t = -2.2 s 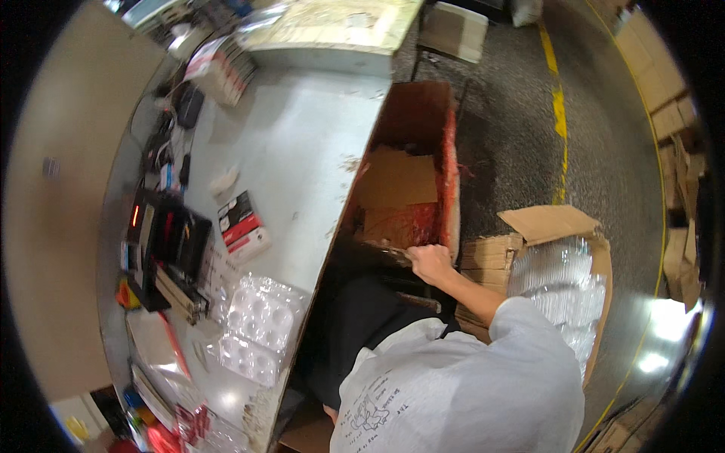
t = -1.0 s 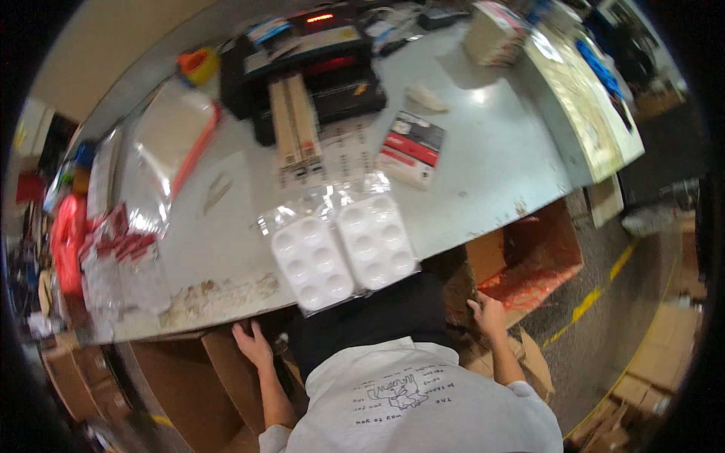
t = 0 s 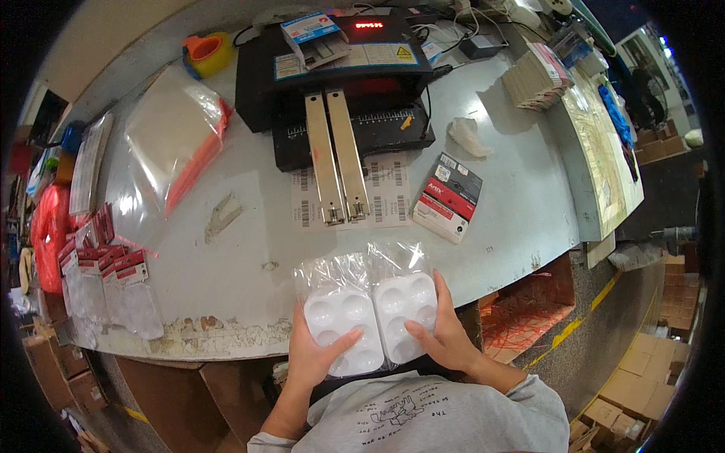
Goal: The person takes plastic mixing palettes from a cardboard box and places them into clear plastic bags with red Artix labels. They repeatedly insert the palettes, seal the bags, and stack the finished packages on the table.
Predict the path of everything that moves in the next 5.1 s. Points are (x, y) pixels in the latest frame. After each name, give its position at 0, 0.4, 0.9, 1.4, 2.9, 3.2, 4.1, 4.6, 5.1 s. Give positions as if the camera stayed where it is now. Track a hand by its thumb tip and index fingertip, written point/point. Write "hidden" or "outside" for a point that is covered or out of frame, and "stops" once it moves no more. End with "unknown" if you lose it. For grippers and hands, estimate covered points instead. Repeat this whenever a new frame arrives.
bagged white palette: hidden hidden (345, 331) (349, 348) (348, 338) (349, 342) (355, 359) (352, 285) (231, 278)
red Artix header card: (447, 197) (447, 197) (447, 197) (449, 183) (337, 274) (338, 274) (350, 291) (316, 215) (206, 228)
left hand: (357, 336)/(323, 299) (298, 320)/(271, 298) (315, 308)/(304, 308) (314, 307)/(316, 297) (297, 304)/(309, 309) (297, 306)/(310, 302) (308, 315)/(316, 319) (308, 241)/(313, 253) (220, 277)/(211, 277)
right hand: (408, 330)/(437, 281) (468, 142)/(470, 124) (453, 178)/(470, 143) (440, 192)/(455, 156) (389, 307)/(389, 305) (401, 289)/(391, 295) (403, 313)/(400, 327) (380, 227)/(376, 244) (441, 202)/(464, 162)

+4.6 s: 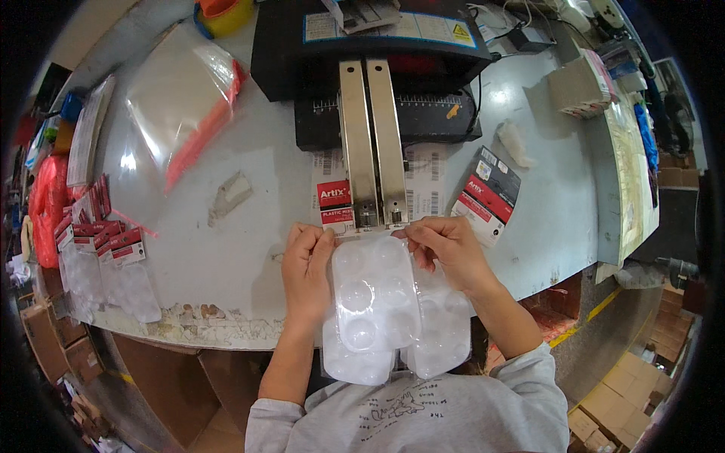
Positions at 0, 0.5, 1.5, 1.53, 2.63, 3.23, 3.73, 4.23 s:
bagged white palette: (374, 291) (236, 270) (210, 264) stops
bagged white palette: hidden hidden (385, 374) (386, 374) (375, 361) (376, 359) (375, 305) (307, 294)
red Artix header card: (340, 206) (208, 212) (179, 209) stops
red Artix header card: (487, 195) (482, 194) (402, 325) (403, 325) (371, 294) (374, 293) (356, 219) (290, 210)
left hand: (327, 234)/(331, 247) (224, 267)/(214, 265) (374, 334)/(372, 328) (375, 334)/(372, 328) (318, 314)/(327, 322) (324, 311)/(336, 318) (325, 239)/(329, 257) (256, 235)/(261, 230)
right hand: (411, 227)/(404, 244) (473, 200)/(502, 161) (390, 333)/(415, 307) (389, 334)/(418, 307) (431, 312)/(418, 315) (429, 311)/(423, 318) (412, 237)/(411, 249) (456, 202)/(479, 165)

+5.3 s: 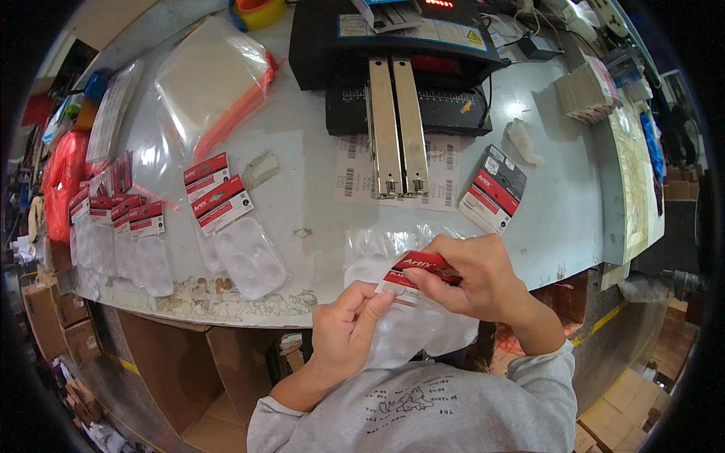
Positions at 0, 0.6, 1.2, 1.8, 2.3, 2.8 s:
bagged white palette: (397, 334) (389, 321) (393, 258) (359, 264) (260, 263) (260, 263)
bagged white palette: hidden hidden hidden hidden (380, 306) (391, 328)
red Artix header card: (417, 275) (394, 250) (365, 178) (342, 184) (235, 210) (235, 210)
red Artix header card: (493, 189) (493, 189) (493, 189) (493, 186) (498, 184) (422, 269)
left hand: (385, 296)/(386, 296) (348, 270)/(355, 279) (349, 206)/(350, 230) (313, 214)/(315, 221) (359, 271)/(342, 270) (381, 295)/(376, 285)
right hand: (409, 282)/(432, 268) (440, 279)/(433, 289) (428, 200)/(421, 209) (463, 183)/(475, 167) (485, 199)/(510, 167) (416, 271)/(425, 253)

